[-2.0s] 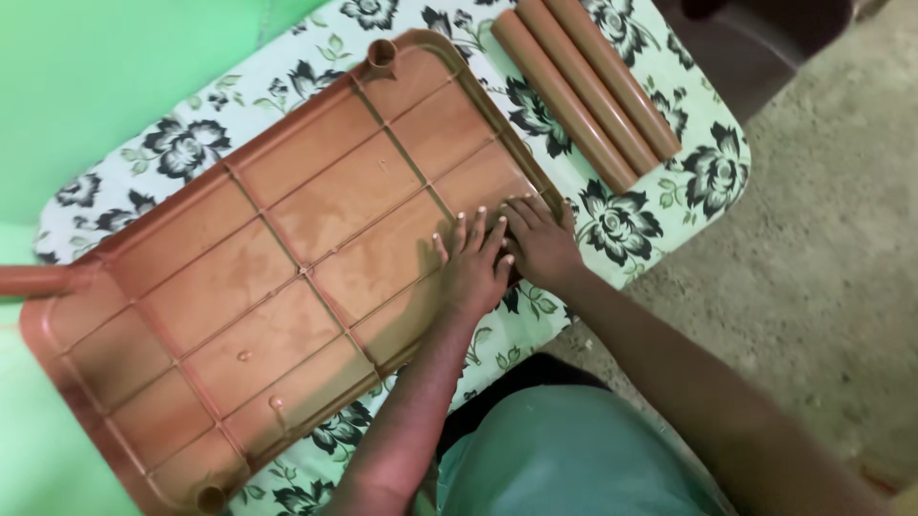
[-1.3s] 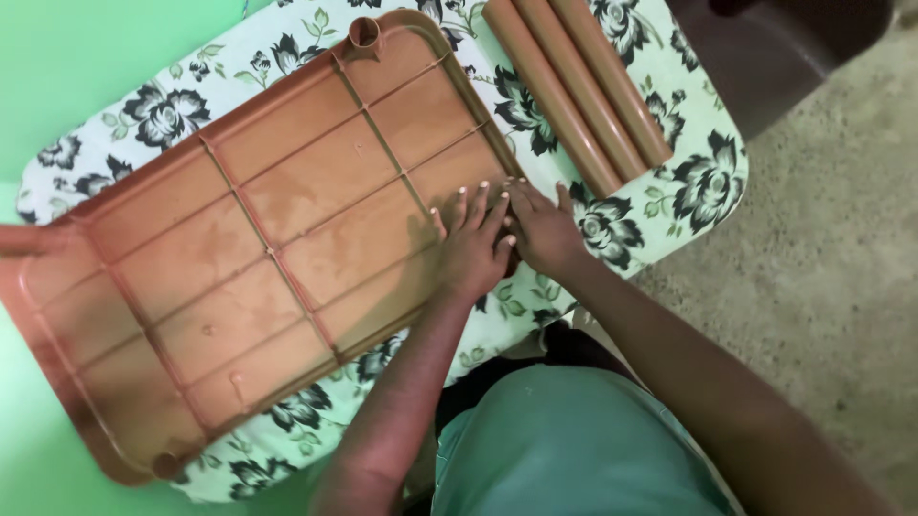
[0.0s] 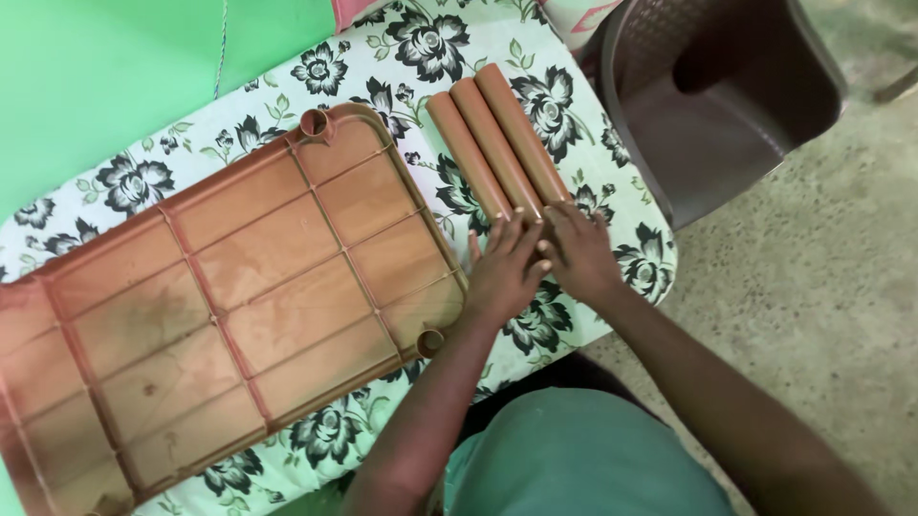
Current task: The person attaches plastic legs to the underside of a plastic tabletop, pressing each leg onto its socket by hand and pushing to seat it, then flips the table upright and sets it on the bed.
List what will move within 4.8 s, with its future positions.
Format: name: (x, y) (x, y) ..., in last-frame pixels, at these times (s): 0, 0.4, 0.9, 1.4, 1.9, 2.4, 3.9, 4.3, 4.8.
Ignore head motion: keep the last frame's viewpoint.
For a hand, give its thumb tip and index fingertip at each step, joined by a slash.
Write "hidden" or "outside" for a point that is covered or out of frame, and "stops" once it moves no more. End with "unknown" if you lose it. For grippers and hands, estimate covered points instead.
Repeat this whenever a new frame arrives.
brown plastic tube leg: (525, 142) (525, 142) (539, 140) (541, 136) (555, 126) (538, 105) (217, 99) (212, 86) (195, 64)
left hand: (547, 264)/(538, 222) (562, 251)/(552, 221) (570, 243)/(559, 222) (580, 232)/(570, 211) (605, 217)/(577, 186) (577, 211)/(550, 182) (308, 201)/(306, 184) (294, 166)/(284, 147) (279, 140)/(264, 119)
right hand: (543, 246)/(548, 209) (559, 233)/(574, 197) (566, 235)/(584, 190) (575, 225)/(584, 187) (587, 201)/(589, 173) (566, 200)/(552, 176) (319, 231)/(320, 203) (319, 195)/(322, 171) (317, 180)/(308, 144)

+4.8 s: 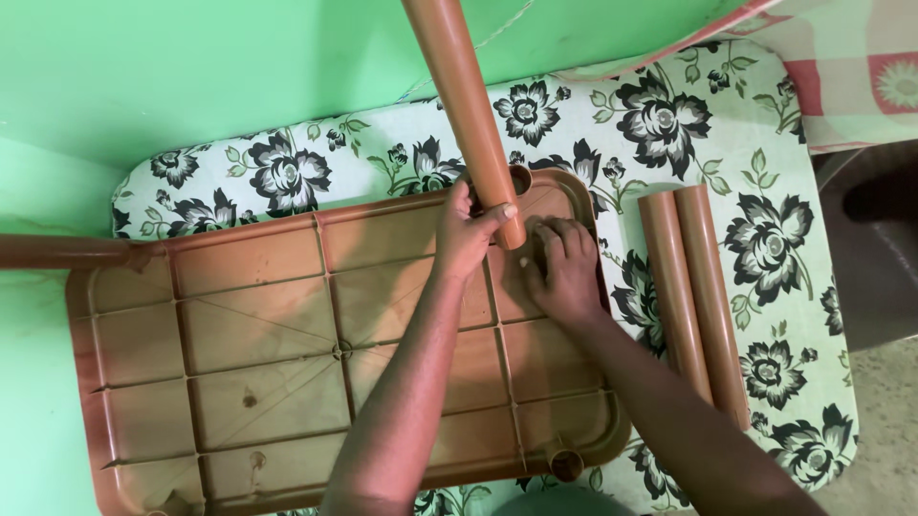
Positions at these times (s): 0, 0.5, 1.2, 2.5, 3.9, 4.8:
brown plastic tube leg: (466, 107) (459, 93) (451, 75) (483, 85) (533, 122) (543, 138)
left hand: (510, 209)/(491, 172) (506, 187)/(480, 147) (513, 172)/(486, 138) (522, 186)/(497, 152) (552, 193)/(515, 152) (538, 187)/(533, 150)
right hand: (527, 259)/(540, 223) (508, 255)/(531, 212) (506, 256)/(526, 218) (502, 258)/(524, 220) (499, 260)/(520, 225) (497, 259)/(521, 217)

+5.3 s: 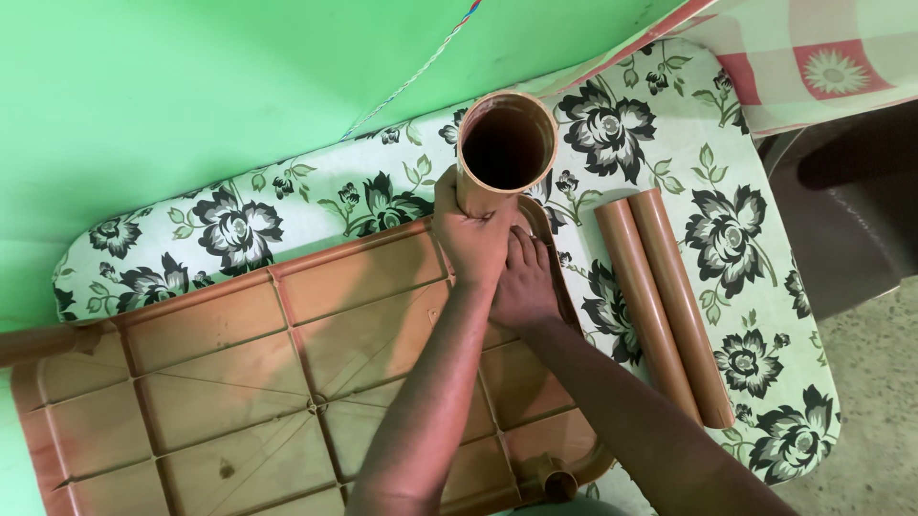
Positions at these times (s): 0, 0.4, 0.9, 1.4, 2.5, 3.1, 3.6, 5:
brown plastic tube leg: (501, 162) (492, 168) (483, 166) (490, 165) (482, 163) stops
left hand: (515, 187)/(475, 173) (506, 191)/(481, 182) (504, 210)/(493, 188) (509, 192)/(475, 182) (503, 202)/(489, 177) (502, 198)/(476, 190) (500, 205)/(488, 176) (499, 204)/(482, 179)

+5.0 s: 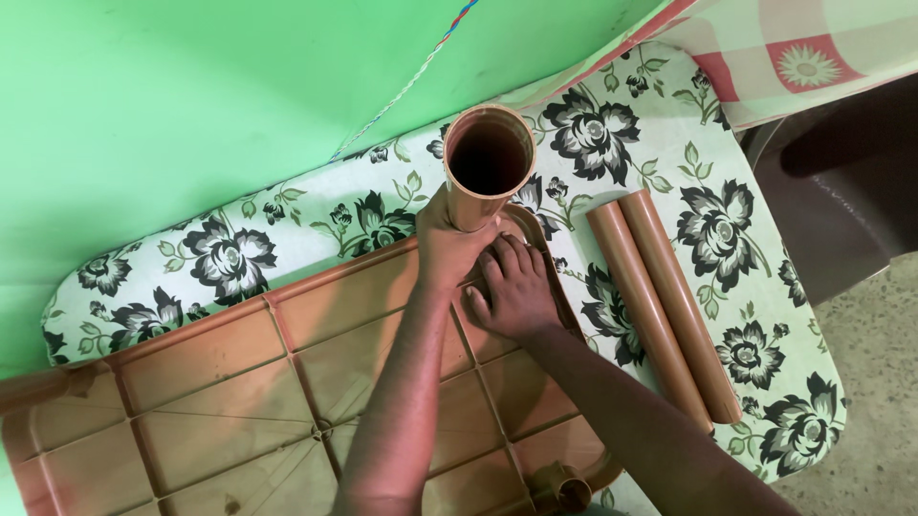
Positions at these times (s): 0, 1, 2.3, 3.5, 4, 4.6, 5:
brown plastic tube leg: (483, 171) (496, 175) (451, 187) stops
left hand: (497, 215)/(479, 191) (484, 238)/(486, 218) (509, 318)/(481, 282) (541, 395)/(520, 349) (588, 390)/(569, 350) (679, 383)/(646, 349) (660, 369)/(616, 339)
right hand: (473, 292)/(486, 248) (474, 292)/(487, 246) (496, 311)/(487, 259) (535, 399)/(523, 346) (578, 395)/(571, 365) (676, 392)/(671, 363) (684, 397)/(680, 372)

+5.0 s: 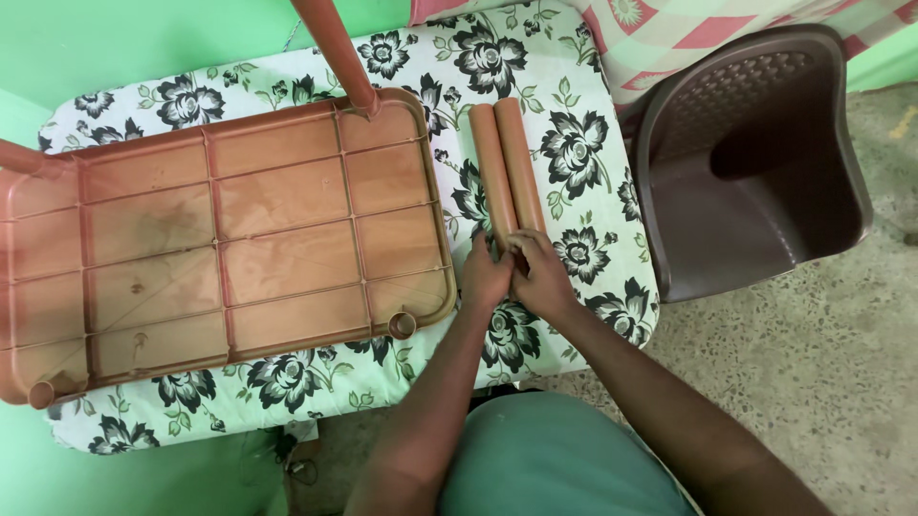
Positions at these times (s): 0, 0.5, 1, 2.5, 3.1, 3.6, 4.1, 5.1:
brown plastic tube leg: (496, 191) (497, 192) (493, 193) (388, 222) (282, 255) (229, 266) (206, 285) (0, 303)
left hand: (511, 252)/(485, 229) (519, 255)/(490, 247) (510, 249)/(503, 254) (400, 296)/(402, 283) (288, 334)/(295, 318) (253, 337)/(261, 322) (244, 341)/(247, 329) (52, 375)/(59, 356)
right hand: (516, 266)/(513, 241) (520, 272)/(516, 242) (511, 265)/(515, 237) (397, 303)/(409, 267) (292, 339)/(303, 300) (260, 346)/(264, 305) (244, 355)/(243, 316) (108, 373)/(123, 346)

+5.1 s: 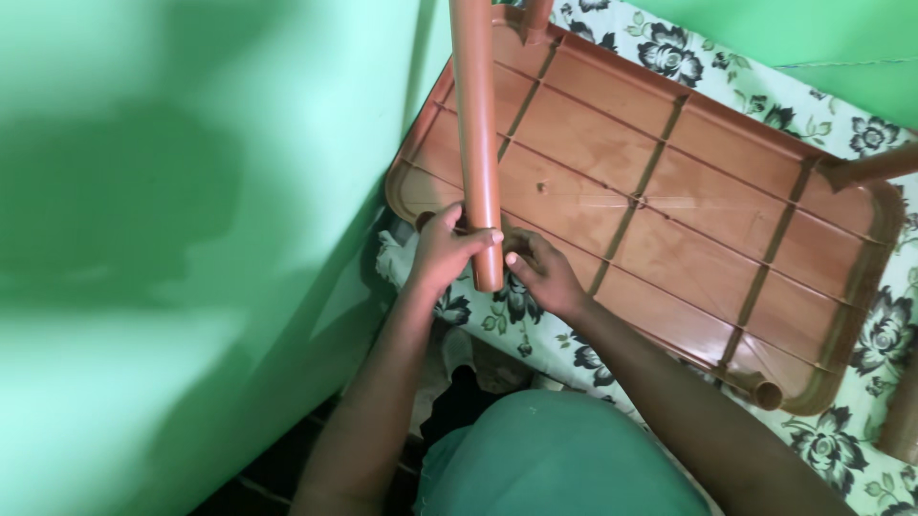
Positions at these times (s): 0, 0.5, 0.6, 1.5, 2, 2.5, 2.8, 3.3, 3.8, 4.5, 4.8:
brown plastic tube leg: (478, 136) (437, 111) (436, 108) (414, 127) (427, 155) (433, 177) (443, 185) (446, 190) (447, 184) (444, 193) (446, 194)
left hand: (498, 235)/(489, 215) (451, 205)/(438, 176) (447, 205)/(434, 166) (437, 225)/(423, 186) (442, 235)/(422, 204) (441, 240)/(422, 211) (438, 242)/(421, 209) (438, 246)/(424, 210) (459, 227)/(437, 209) (451, 236)/(449, 208) (457, 231)/(439, 209)
right hand: (509, 257)/(509, 235) (477, 246)/(496, 216) (477, 246)/(494, 216) (480, 243)/(496, 225) (480, 241)/(497, 225) (465, 239)/(494, 223) stops

